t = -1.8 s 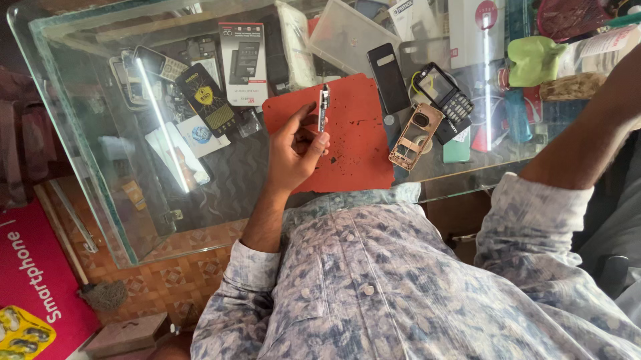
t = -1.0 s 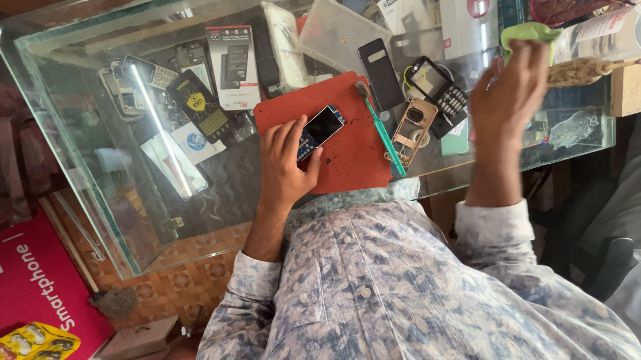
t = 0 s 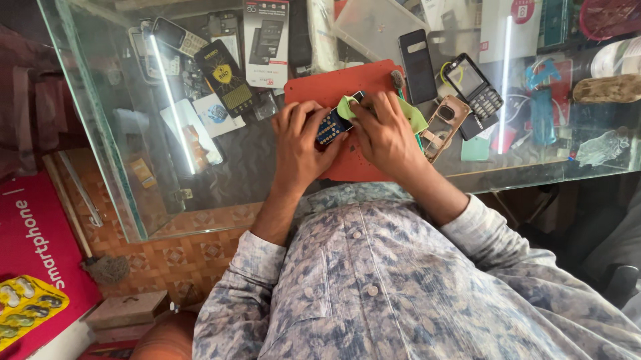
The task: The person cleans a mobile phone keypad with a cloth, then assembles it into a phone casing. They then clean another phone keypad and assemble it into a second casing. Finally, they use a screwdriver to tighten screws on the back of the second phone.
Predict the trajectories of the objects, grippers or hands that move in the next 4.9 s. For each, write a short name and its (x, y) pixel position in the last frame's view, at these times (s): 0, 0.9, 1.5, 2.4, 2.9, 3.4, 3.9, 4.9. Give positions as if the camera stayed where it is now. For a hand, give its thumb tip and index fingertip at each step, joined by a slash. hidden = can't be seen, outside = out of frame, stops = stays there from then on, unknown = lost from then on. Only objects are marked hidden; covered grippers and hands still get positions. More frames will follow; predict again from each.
blue phone circuit board with screen: (338, 121) (341, 120) (337, 124) (345, 118) (348, 111) (343, 121) (347, 114) (335, 95)
light green cloth: (351, 107) (363, 107) (344, 108) (363, 114) (341, 120) (361, 96) (349, 124) (394, 104)
left hand: (344, 135)/(329, 111) (346, 134)/(330, 110) (347, 137)/(332, 110) (344, 135)/(333, 109) (343, 137)/(332, 110) (345, 137)/(332, 112) (344, 136)/(333, 109) (330, 121)/(328, 97)
right hand: (356, 125)/(352, 106) (364, 126)/(360, 107) (356, 131)/(351, 112) (361, 136)/(360, 121) (351, 138)/(350, 119) (357, 132)/(356, 103) (355, 140)/(354, 123) (497, 133)/(509, 113)

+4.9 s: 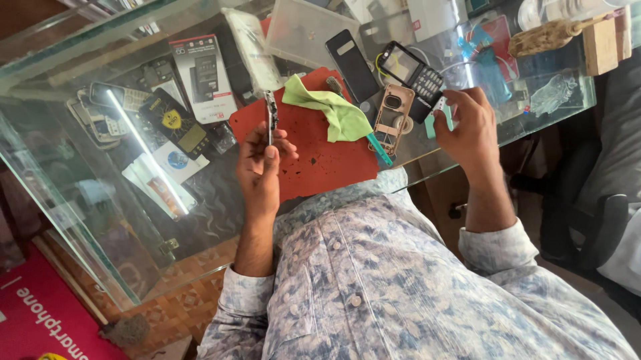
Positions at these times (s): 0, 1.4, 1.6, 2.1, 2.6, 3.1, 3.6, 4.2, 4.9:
blue phone circuit board with screen: (271, 122) (308, 142) (310, 145) (305, 150) stops
white dotted keypad membrane: (446, 113) (336, 176) (328, 174) (324, 178) stops
left hand: (273, 148)/(267, 125) (301, 166)/(305, 135) (310, 174)/(307, 146) (312, 183)/(303, 144) (313, 187)/(303, 146) (316, 187)/(305, 146) (317, 186)/(304, 147) stops
right hand: (440, 113)/(444, 91) (347, 163)/(346, 154) (340, 164)/(338, 153) (334, 165)/(335, 156) (333, 165)/(333, 158) (332, 164)/(333, 157) (331, 164)/(333, 158) (333, 167)/(333, 165) (330, 165)/(330, 158)

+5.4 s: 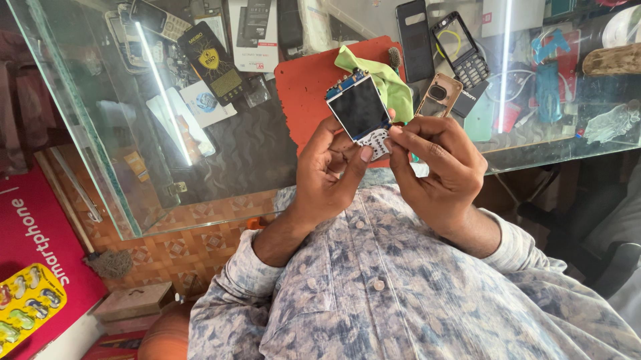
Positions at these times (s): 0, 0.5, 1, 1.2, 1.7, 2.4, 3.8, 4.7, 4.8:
blue phone circuit board with screen: (364, 117) (363, 117) (362, 117) (358, 115) (364, 120) (365, 118) (361, 117) (341, 106) (343, 108)
white dotted keypad membrane: (376, 144) (376, 143) (375, 144) (374, 143) (377, 147) (377, 147) (379, 148) (369, 128) (371, 130)
left hand: (368, 152)/(364, 115) (369, 152)/(365, 117) (368, 151)/(363, 114) (364, 150)/(357, 111) (370, 151)/(363, 120) (371, 150)/(364, 117) (365, 147)/(360, 117) (351, 132)/(341, 99) (354, 138)/(346, 103)
right hand: (391, 141)/(396, 129) (393, 139)/(403, 124) (391, 138)/(403, 124) (392, 142)/(397, 125) (387, 139)/(397, 129) (389, 136)/(398, 130) (403, 141)/(403, 125) (374, 146)/(382, 120) (376, 145)/(385, 125)

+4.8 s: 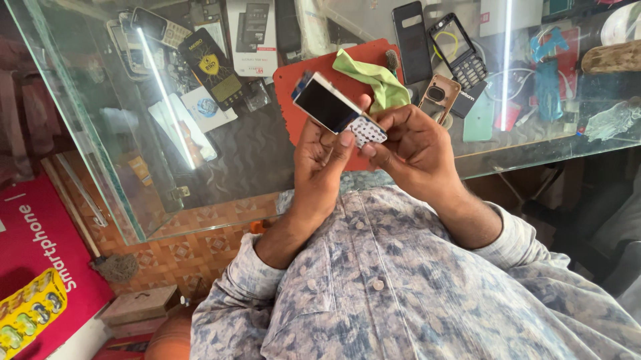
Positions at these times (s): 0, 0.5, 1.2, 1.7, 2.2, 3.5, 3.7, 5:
blue phone circuit board with screen: (339, 110) (361, 170) (357, 167) (380, 165) (380, 167) (320, 122) stops
green toothbrush: (393, 62) (393, 62) (393, 62) (393, 62) (393, 62) (393, 62) (393, 62) (394, 122)
white dotted keypad membrane: (367, 131) (382, 153) (373, 156) (384, 159) (384, 160) (359, 122) (353, 118) (353, 118)
rose gold phone casing: (437, 100) (437, 100) (437, 100) (437, 100) (437, 100) (444, 111) (428, 120) (350, 125)
left hand: (350, 139)/(342, 106) (346, 153)/(361, 120) (376, 164)/(387, 136) (383, 166)/(380, 172) (377, 159)/(379, 175) (384, 151)/(370, 101) (410, 153)/(398, 95) (351, 135)/(357, 114)
right hand: (372, 146)/(380, 126) (404, 147)/(390, 133) (390, 148)/(395, 139) (390, 157)/(389, 154) (392, 151)/(388, 145) (476, 87)/(478, 86) (455, 91)/(453, 83) (420, 138)/(420, 140)

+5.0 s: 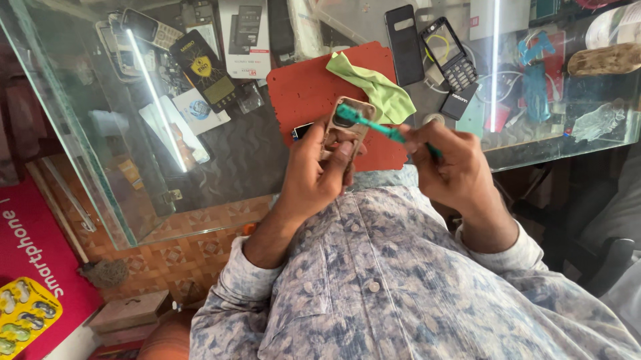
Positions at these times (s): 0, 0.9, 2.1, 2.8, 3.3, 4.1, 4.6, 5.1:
blue phone circuit board with screen: (304, 131) (304, 131) (304, 131) (304, 131) (319, 141) (329, 148) (332, 160) (332, 153)
green toothbrush: (388, 131) (434, 120) (411, 115) (530, 49) (505, 70) stops
white dotted keypad membrane: (346, 127) (346, 127) (346, 127) (346, 127) (343, 134) (354, 154) (357, 163) (357, 168)
rose gold phone casing: (344, 135) (342, 132) (378, 163) (310, 151) (257, 144) (329, 145) (329, 150) (334, 147)
left hand: (346, 143)/(352, 122) (349, 141)/(350, 121) (381, 176)/(388, 162) (299, 154)/(315, 128) (234, 145)/(251, 123) (333, 160)/(310, 111) (341, 168)/(317, 120) (343, 160)/(326, 110)
right hand: (413, 146)/(413, 148) (446, 132)/(445, 133) (398, 140)/(404, 135) (535, 82)/(538, 66) (340, 154)/(324, 128) (358, 159)/(355, 131) (350, 171)/(345, 142) (356, 170)/(343, 141)

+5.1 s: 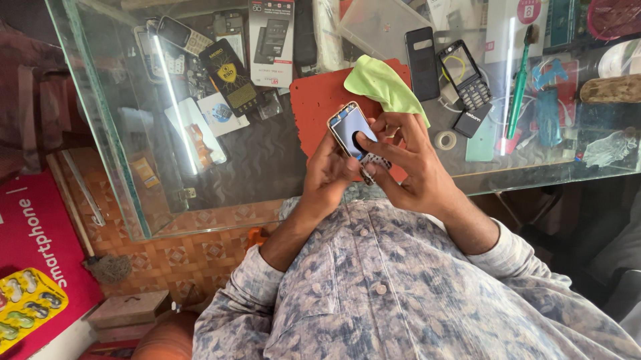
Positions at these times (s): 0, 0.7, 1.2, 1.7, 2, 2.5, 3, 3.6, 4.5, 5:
blue phone circuit board with screen: (359, 139) (367, 143) (350, 130) (351, 123) (353, 121) (358, 124) (359, 124) (370, 117) (362, 116) (363, 117)
white dotted keypad membrane: (374, 163) (372, 172) (364, 156) (370, 145) (372, 143) (371, 148) (380, 151) hidden hidden hidden
rose gold phone casing: (351, 144) (365, 146) (349, 133) (351, 125) (352, 124) (352, 130) (348, 134) (351, 130) (344, 140) (346, 142)
left hand: (357, 159)/(343, 110) (367, 156)/(356, 111) (352, 145)/(337, 104) (359, 149)/(340, 107) (361, 151)/(338, 103) (362, 155)/(346, 112) (360, 155)/(355, 126) (365, 159)/(355, 124) (363, 165)/(366, 136) (366, 170)/(367, 143)
right hand: (369, 169)/(359, 140) (378, 153)/(379, 146) (369, 163)/(362, 159) (373, 159)/(373, 147) (380, 156)/(376, 147) (382, 169)/(382, 140) (393, 160)/(389, 149) (404, 152)/(394, 146) stops

